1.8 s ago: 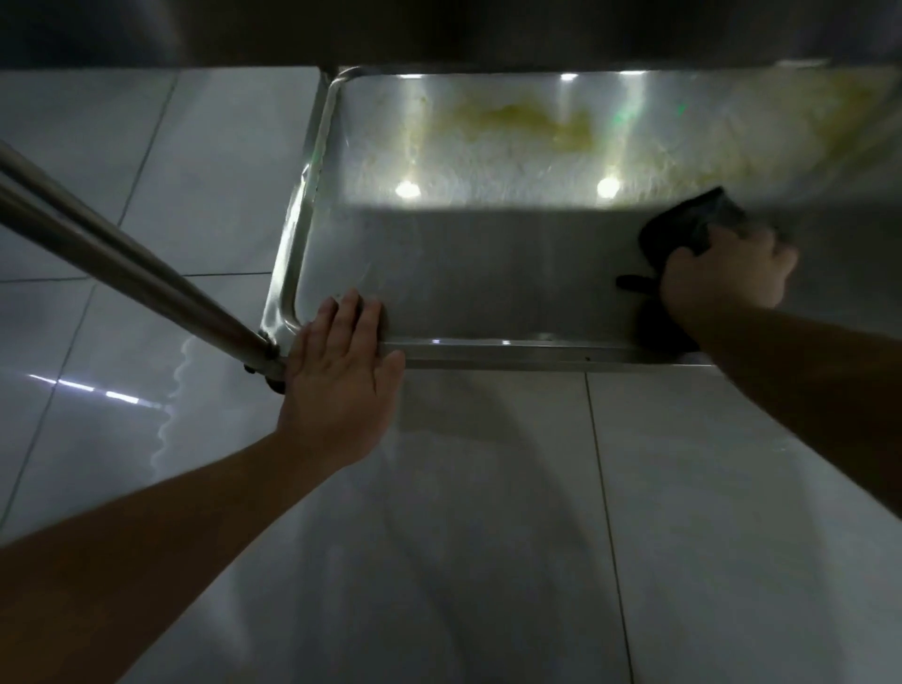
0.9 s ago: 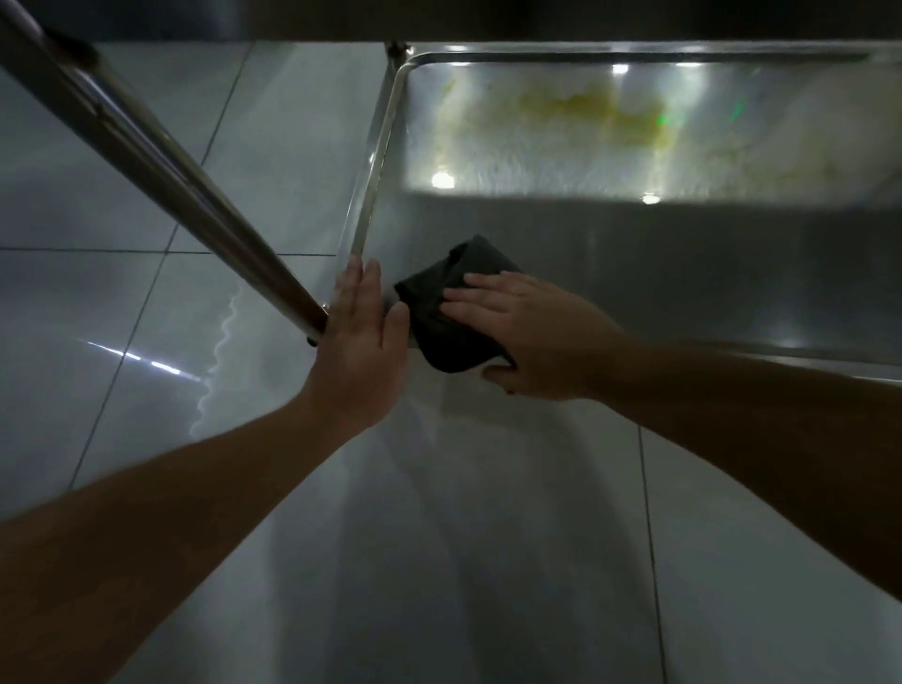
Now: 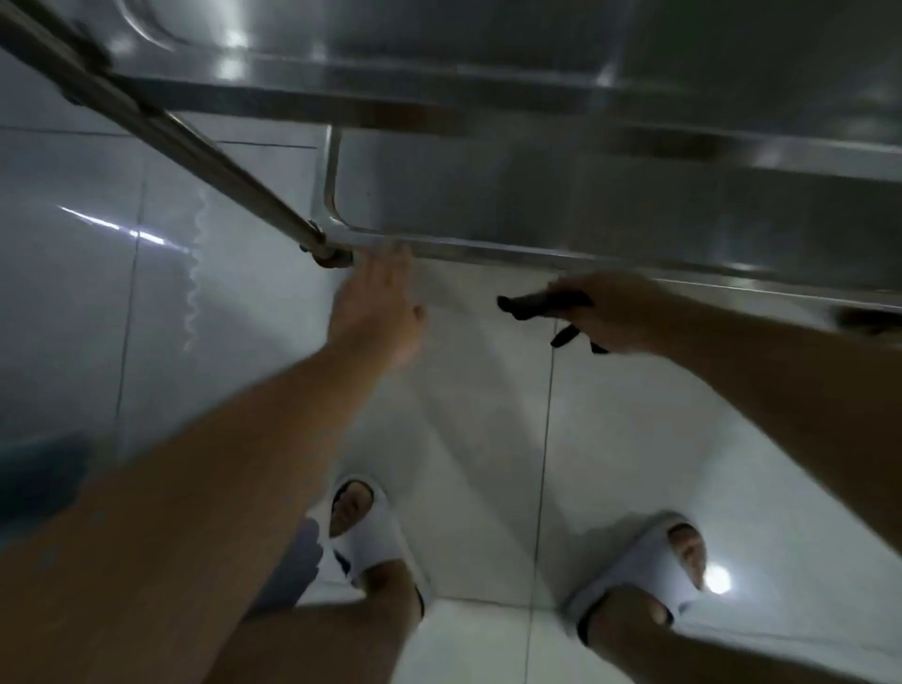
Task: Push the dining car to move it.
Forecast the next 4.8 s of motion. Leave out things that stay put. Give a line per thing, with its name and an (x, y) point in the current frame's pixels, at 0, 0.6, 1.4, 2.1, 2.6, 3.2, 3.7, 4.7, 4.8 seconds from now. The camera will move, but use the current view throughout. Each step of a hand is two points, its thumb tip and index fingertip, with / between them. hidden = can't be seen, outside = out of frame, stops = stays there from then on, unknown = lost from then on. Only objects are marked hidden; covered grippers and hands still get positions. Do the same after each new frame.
left hand: (416, 301)/(392, 246) outside unknown

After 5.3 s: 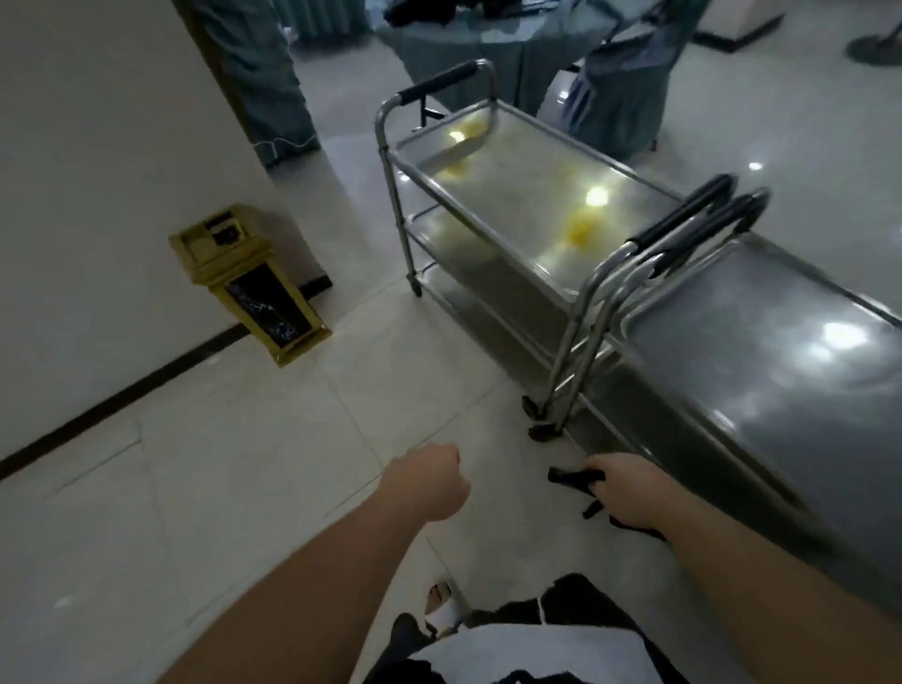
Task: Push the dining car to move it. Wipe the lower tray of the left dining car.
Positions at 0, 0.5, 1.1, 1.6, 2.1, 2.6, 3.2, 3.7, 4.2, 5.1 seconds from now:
dark gray cleaning cloth: (581, 482) (642, 495) (599, 502) (624, 512) (586, 473) (600, 438) (593, 420) (672, 489) (604, 409) (614, 395)
left hand: (458, 475)/(451, 462) (536, 436)/(529, 424) (531, 421)/(532, 417) (555, 447)/(551, 442) (549, 446)/(550, 441) (557, 431)/(556, 432) (581, 421)/(579, 420) (576, 415)/(573, 419) stops
right hand: (594, 480)/(583, 480) (664, 506)/(645, 500) (609, 520)/(595, 507) (630, 528)/(624, 517) (591, 474)/(585, 473) (602, 439)/(597, 435) (572, 420)/(582, 410) (664, 487)/(681, 489) (596, 412)/(606, 402) (602, 397)/(610, 387)

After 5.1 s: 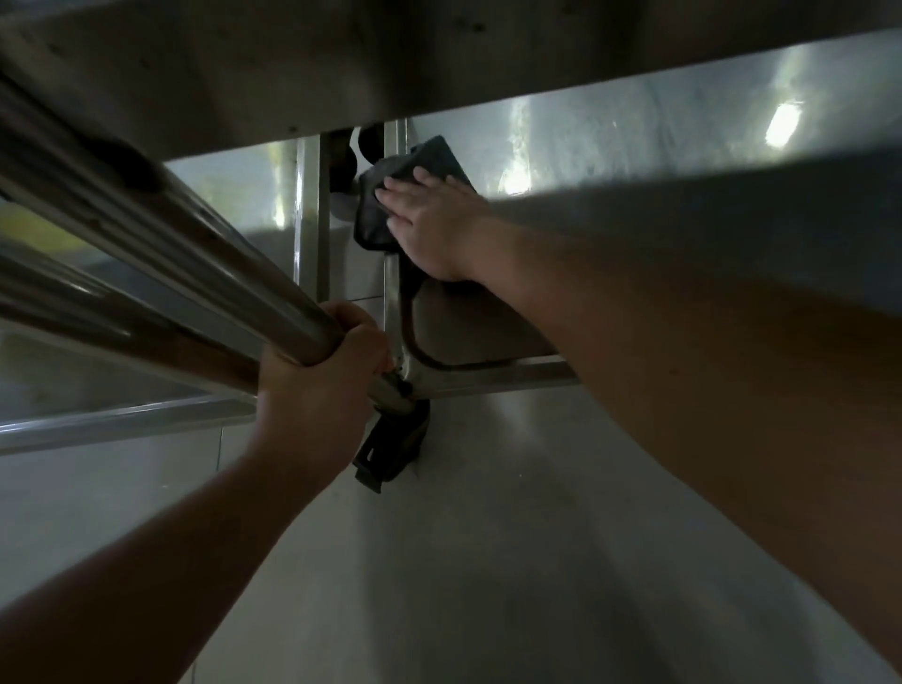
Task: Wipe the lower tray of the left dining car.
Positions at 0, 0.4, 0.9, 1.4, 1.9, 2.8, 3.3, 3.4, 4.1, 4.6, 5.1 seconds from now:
dark gray cleaning cloth: (409, 190) (604, 123) (435, 298) (690, 260) (700, 280) (891, 245) outside (876, 204) (887, 89) (879, 120) (844, 175)
left hand: (381, 340)/(379, 356) (386, 338)/(385, 351) (379, 337)/(382, 349) (386, 327)/(395, 337) (382, 352)/(364, 356) (688, 274)/(644, 236) (701, 275)/(644, 234) (686, 277)/(644, 237) (693, 277)/(647, 231) (689, 282)/(649, 233) (702, 282)/(649, 234)
right hand: (393, 223)/(383, 190) (594, 141)/(601, 99) (434, 349)/(415, 298) (666, 314)/(667, 246) (704, 335)/(667, 266) outside/(859, 238) outside (853, 244)/(826, 206) (845, 123)/(844, 93) (897, 124)/(879, 89) (851, 211)/(811, 167)

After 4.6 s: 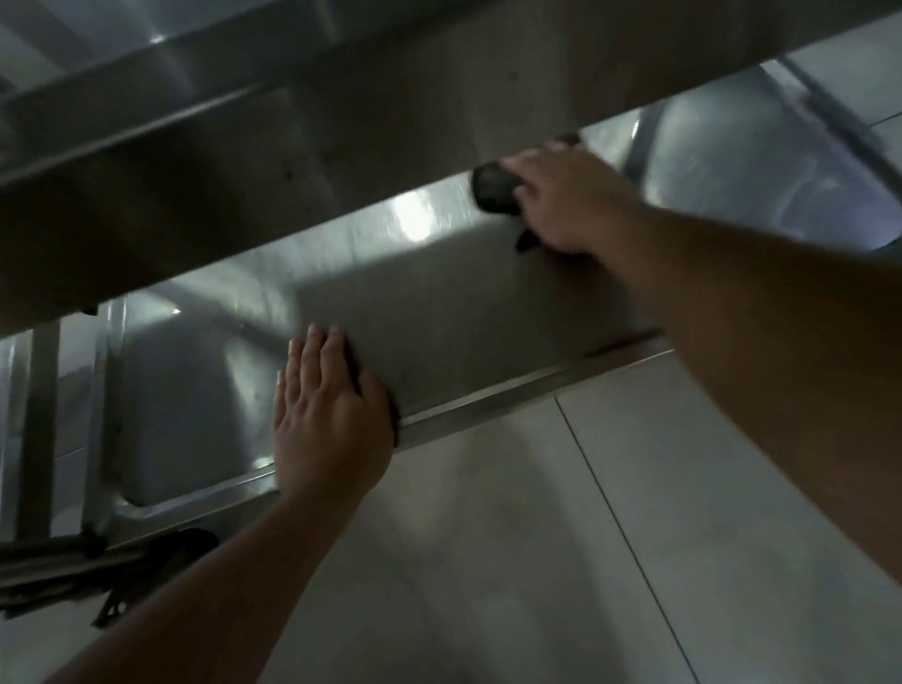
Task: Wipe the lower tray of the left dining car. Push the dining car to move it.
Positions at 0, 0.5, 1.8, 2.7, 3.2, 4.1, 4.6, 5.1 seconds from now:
dark gray cleaning cloth: (510, 183) (473, 244) (797, 124) (821, 207) (481, 364) (334, 507) outside hidden
left hand: (360, 370)/(328, 328) (363, 371)/(330, 328) (370, 371)/(333, 330) (366, 373)/(333, 331) (367, 368)/(334, 327) (286, 455)/(297, 442) outside unknown
right hand: (516, 187)/(506, 157) (482, 275)/(452, 240) (797, 152)/(795, 120) (792, 243)/(849, 209) (499, 414)/(485, 364) (322, 483)/(352, 495) outside unknown

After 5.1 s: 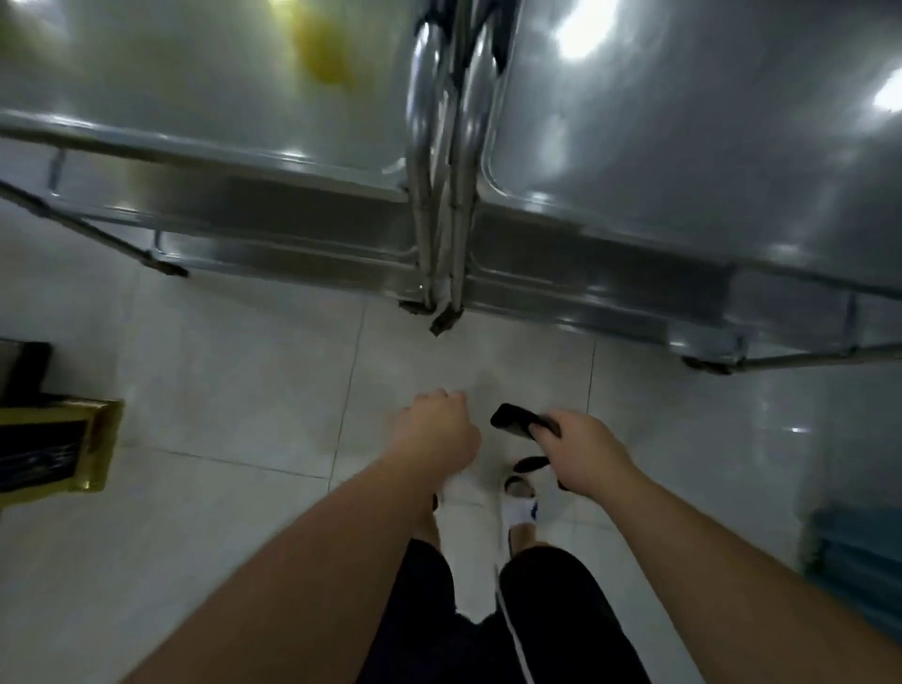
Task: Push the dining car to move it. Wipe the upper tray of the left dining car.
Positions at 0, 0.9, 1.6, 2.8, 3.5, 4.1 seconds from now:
dark gray cleaning cloth: (524, 426) (274, 371) outside outside outside outside
left hand: (464, 422)/(456, 402) (151, 475)/(147, 433) outside outside outside outside
right hand: (534, 420)/(533, 435) (284, 344)/(331, 378) outside outside outside outside

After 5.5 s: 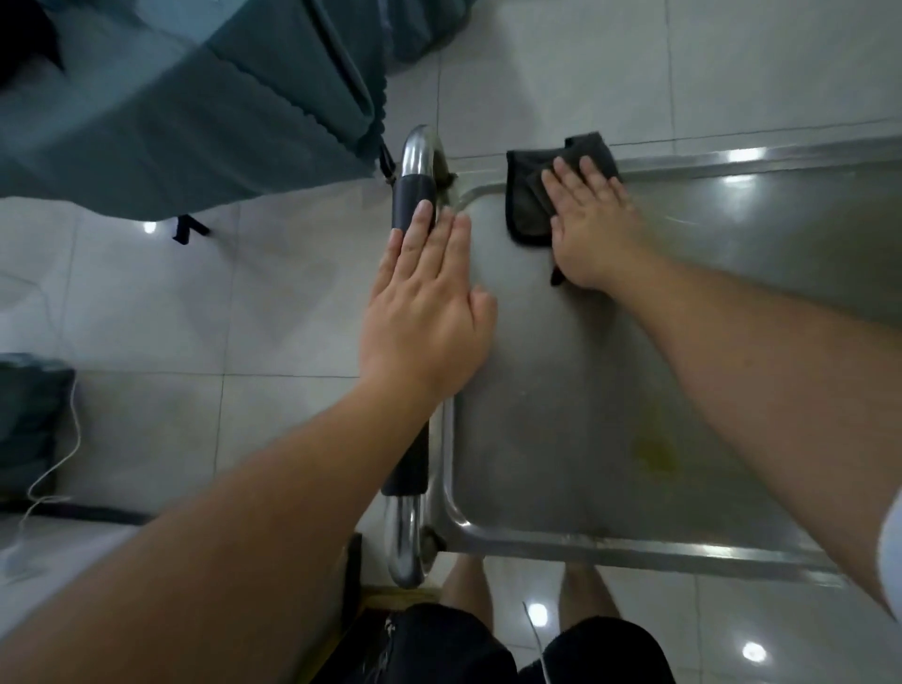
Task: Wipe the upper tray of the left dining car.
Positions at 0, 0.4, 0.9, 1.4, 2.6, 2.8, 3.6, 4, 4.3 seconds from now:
dark gray cleaning cloth: (557, 186) (606, 464) (633, 200) (696, 480) (800, 418) (814, 233) (888, 401) outside (669, 188)
left hand: (474, 280)/(454, 207) (480, 271)/(456, 208) (480, 274)/(453, 213) (479, 277)/(452, 219) (489, 273)/(459, 220) stops
right hand: (557, 217)/(553, 175) (611, 515)/(599, 456) (626, 229)/(627, 190) (686, 529)/(691, 468) (779, 464)/(786, 407) (785, 267)/(801, 228) (867, 447)/(872, 396) (862, 188)/outside (626, 218)/(659, 185)

